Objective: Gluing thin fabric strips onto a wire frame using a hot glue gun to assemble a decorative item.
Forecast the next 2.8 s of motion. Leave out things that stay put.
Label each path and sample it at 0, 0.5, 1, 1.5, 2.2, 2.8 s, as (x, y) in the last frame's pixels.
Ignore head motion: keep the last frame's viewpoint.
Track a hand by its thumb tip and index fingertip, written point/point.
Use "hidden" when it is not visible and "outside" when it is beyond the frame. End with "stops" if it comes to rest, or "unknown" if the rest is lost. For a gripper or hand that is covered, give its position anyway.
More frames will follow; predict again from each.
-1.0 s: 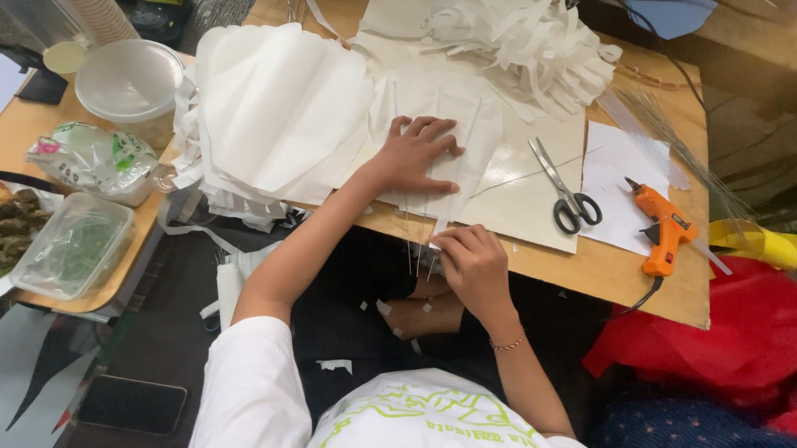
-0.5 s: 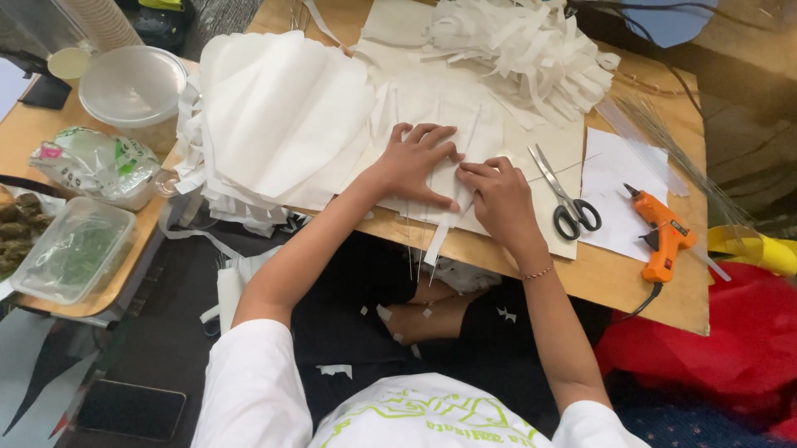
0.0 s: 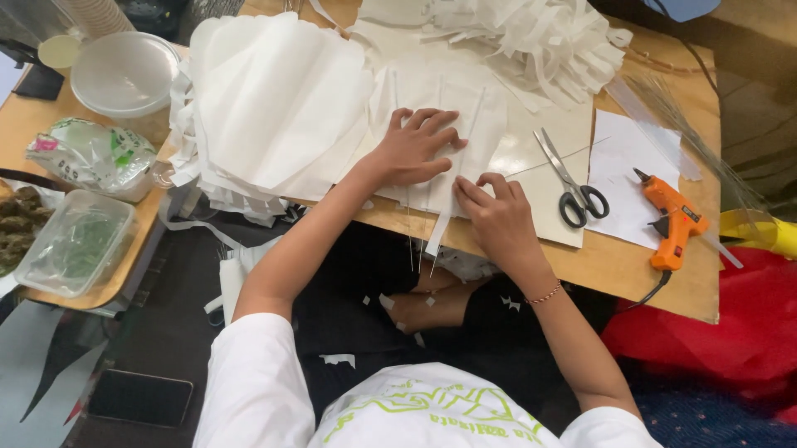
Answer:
orange hot glue gun: (676, 215) (676, 215) (681, 216) (671, 210) (717, 213) (549, 201)
thin white fabric strip: (452, 189) (452, 189) (456, 179) (455, 169) (456, 141) (455, 140)
left hand: (447, 162)/(453, 150) (449, 174)/(457, 149) (437, 241)/(448, 205) (433, 225)/(440, 202) (453, 176)/(444, 177) (456, 151)/(446, 156)
right hand: (471, 200)/(455, 190) (467, 240)/(449, 230) (650, 231)/(670, 245) (655, 215)/(676, 241) (703, 239)/(686, 240) (542, 221)/(555, 195)

